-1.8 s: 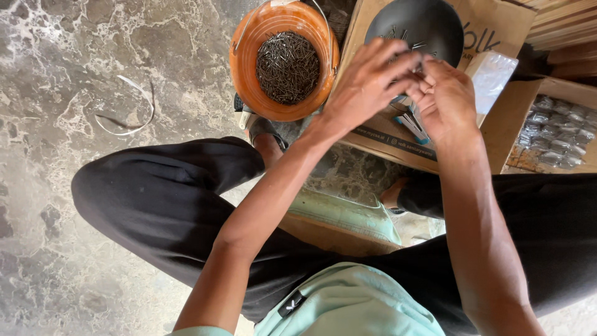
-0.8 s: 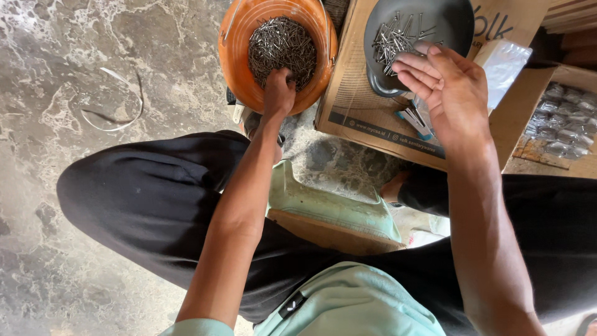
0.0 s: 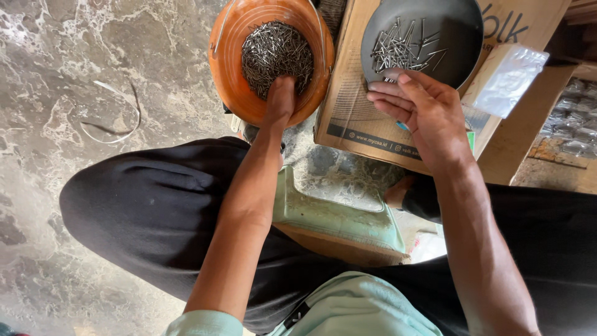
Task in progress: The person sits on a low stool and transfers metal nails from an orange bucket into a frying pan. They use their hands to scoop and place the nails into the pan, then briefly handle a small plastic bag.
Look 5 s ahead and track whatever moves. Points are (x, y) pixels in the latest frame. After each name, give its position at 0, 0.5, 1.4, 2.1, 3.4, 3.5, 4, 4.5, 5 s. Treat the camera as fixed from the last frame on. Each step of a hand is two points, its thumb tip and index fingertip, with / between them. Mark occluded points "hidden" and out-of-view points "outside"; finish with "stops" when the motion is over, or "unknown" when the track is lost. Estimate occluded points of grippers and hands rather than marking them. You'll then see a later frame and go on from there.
handful of metal nails: hidden hidden hidden (279, 83) (416, 104) (414, 101) (421, 83) (396, 65) (426, 93)
left hand: (290, 82)/(286, 91) (281, 85)/(286, 70) (286, 82)/(286, 94) (285, 79)/(286, 81) (425, 93)/(432, 87) (417, 89)/(430, 83) (436, 83)/(438, 69) (419, 64)/(418, 48) (435, 96)/(442, 75)
right hand: (401, 76)/(384, 73) (408, 77)/(391, 73) (400, 74)/(382, 73) (410, 73)/(392, 72) (418, 98)/(412, 91) (413, 97)/(407, 91) (432, 91)/(426, 87) (457, 75)/(449, 71) (417, 101)/(421, 87)

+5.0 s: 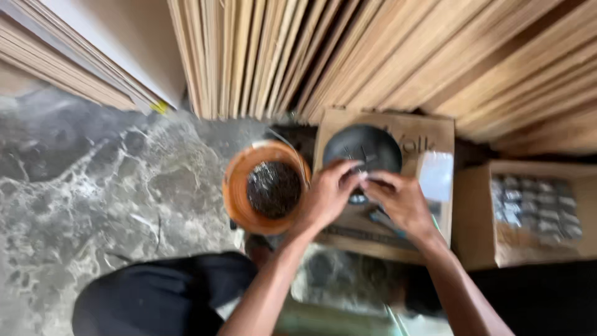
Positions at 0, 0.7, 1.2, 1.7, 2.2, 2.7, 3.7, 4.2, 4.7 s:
handful of metal nails: (356, 174) (256, 176) hidden hidden hidden hidden hidden hidden hidden
small clear plastic bag: hidden hidden hidden hidden hidden hidden (425, 179) (423, 193) (393, 201)
left hand: (362, 174)/(363, 162) (265, 174)/(264, 178) (310, 154)/(307, 147) (422, 227)/(434, 215) (414, 221)/(430, 193) (416, 222)/(428, 196) (414, 221)/(434, 195) (414, 226)/(428, 213) (381, 252)/(390, 246)
right hand: (361, 186)/(363, 177) (419, 171)/(414, 164) (465, 187)/(463, 179) (440, 176)/(439, 165) (438, 180)/(441, 167) (433, 181)/(433, 173) (428, 175)/(430, 175) (421, 185)/(425, 185) (406, 213)/(403, 205)

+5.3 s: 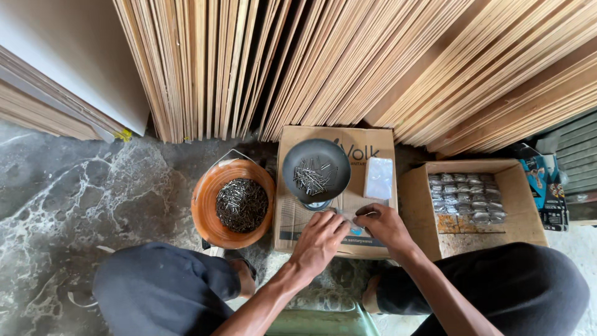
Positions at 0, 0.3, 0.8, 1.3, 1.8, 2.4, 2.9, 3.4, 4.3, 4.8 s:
small clear plastic bag: (354, 224) (334, 222) (333, 226) (332, 230) (337, 232) (339, 245) (341, 245) (339, 245) (336, 222) (335, 214)
left hand: (338, 233)/(345, 222) (326, 222)/(325, 227) (330, 232)/(331, 225) (327, 231)/(330, 234) (331, 232)/(334, 232) (327, 237)/(329, 237) (330, 240)/(331, 239) (331, 242)/(330, 241) (330, 236)/(331, 226) (332, 233)/(334, 230)
right hand: (356, 221)/(355, 218) (337, 234)/(335, 214) (339, 232)/(338, 231) (335, 230)/(335, 229) (341, 238)/(341, 232) (342, 235)/(343, 239) (346, 240)/(346, 244) (345, 245)/(343, 241) (341, 234)/(346, 230) (340, 224)/(348, 223)

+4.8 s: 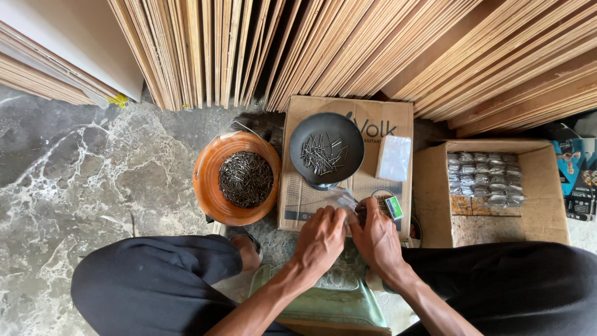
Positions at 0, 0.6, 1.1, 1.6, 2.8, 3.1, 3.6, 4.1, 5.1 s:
small clear plastic bag: (342, 203) (341, 201) (343, 203) (342, 204) (352, 219) (352, 225) (344, 214) (345, 208) (344, 206)
left hand: (339, 223)/(340, 220) (339, 223)/(334, 228) (332, 214)/(330, 214) (340, 218)/(336, 221) (345, 205)/(354, 192) (354, 219)/(360, 219) (341, 226)/(336, 206) (335, 213)/(333, 218) (334, 219)/(330, 222)
right hand: (347, 214)/(356, 213) (345, 217)/(355, 197) (348, 212)/(360, 206) (343, 218)/(348, 217) (366, 210)/(353, 209) (355, 217)/(352, 228) (351, 206)/(349, 231) (347, 231)/(352, 223) (352, 215)/(358, 222)

